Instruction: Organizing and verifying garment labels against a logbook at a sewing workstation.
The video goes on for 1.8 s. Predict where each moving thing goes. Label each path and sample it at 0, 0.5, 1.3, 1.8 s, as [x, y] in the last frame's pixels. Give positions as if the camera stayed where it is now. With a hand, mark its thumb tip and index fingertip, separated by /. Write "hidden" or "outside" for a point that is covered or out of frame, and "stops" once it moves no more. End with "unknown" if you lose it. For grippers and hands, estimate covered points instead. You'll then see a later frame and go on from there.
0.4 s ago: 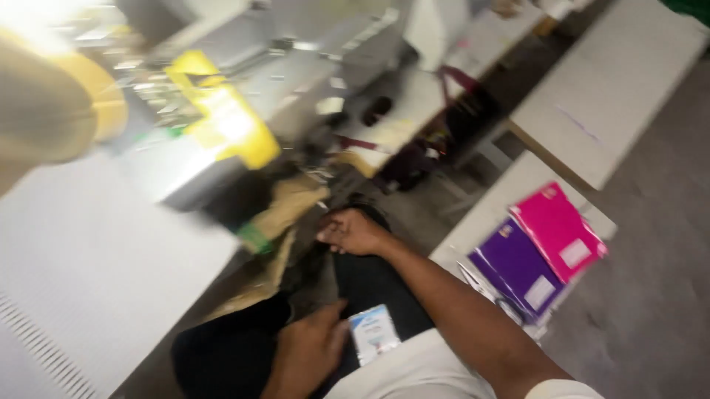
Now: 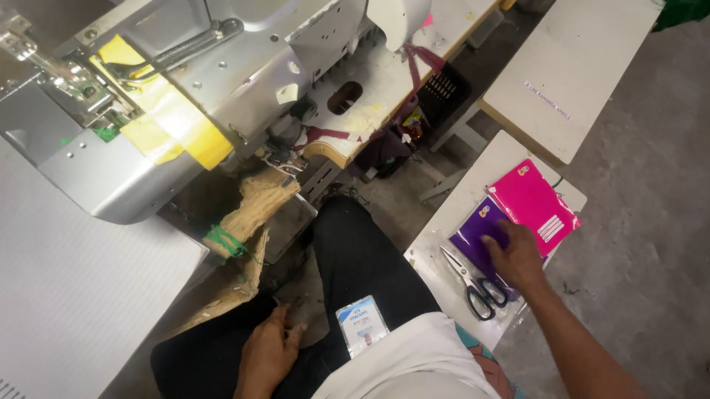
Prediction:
dark maroon fabric pouch: [383, 151] [383, 151] [373, 171] [378, 176]
left hand: [302, 324]/[289, 305] [302, 322]/[291, 303] [369, 220]/[331, 178] [365, 220]/[354, 194]
right hand: [481, 238]/[493, 223] [457, 247]/[465, 230] [398, 158]/[397, 156] [400, 171]/[407, 164]

